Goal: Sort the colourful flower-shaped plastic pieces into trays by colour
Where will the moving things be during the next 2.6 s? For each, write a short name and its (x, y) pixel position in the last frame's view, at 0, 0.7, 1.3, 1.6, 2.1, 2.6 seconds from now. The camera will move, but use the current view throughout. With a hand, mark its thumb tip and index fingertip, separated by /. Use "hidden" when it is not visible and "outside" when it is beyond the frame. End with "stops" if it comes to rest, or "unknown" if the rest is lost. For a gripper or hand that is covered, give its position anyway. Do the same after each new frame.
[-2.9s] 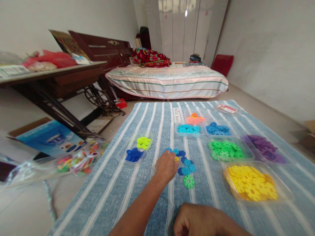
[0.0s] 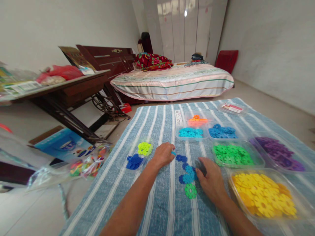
light blue flower piece: (189, 170) (189, 170) (191, 169) (189, 168) (193, 168) (195, 174)
left hand: (172, 156)/(175, 153) (185, 134)/(183, 131) (188, 170)/(190, 168) (189, 163)/(189, 164) (191, 168)/(191, 167) (194, 178)/(196, 175)

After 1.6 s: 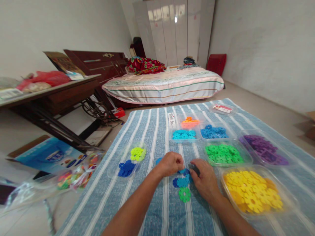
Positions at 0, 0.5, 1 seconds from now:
light blue flower piece: (183, 171) (187, 171) (189, 177)
left hand: (183, 167)/(182, 167) (185, 171)/(185, 170) (188, 181)/(190, 178)

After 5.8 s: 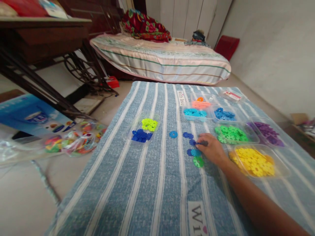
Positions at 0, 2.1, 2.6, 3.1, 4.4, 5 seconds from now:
dark blue flower piece: (190, 136) (190, 136) (190, 136) (190, 136) (187, 134) (181, 125)

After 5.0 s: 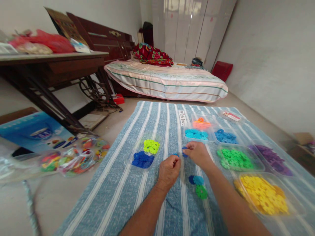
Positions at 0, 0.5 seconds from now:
right hand: (183, 151)/(184, 152) (170, 147)/(170, 150)

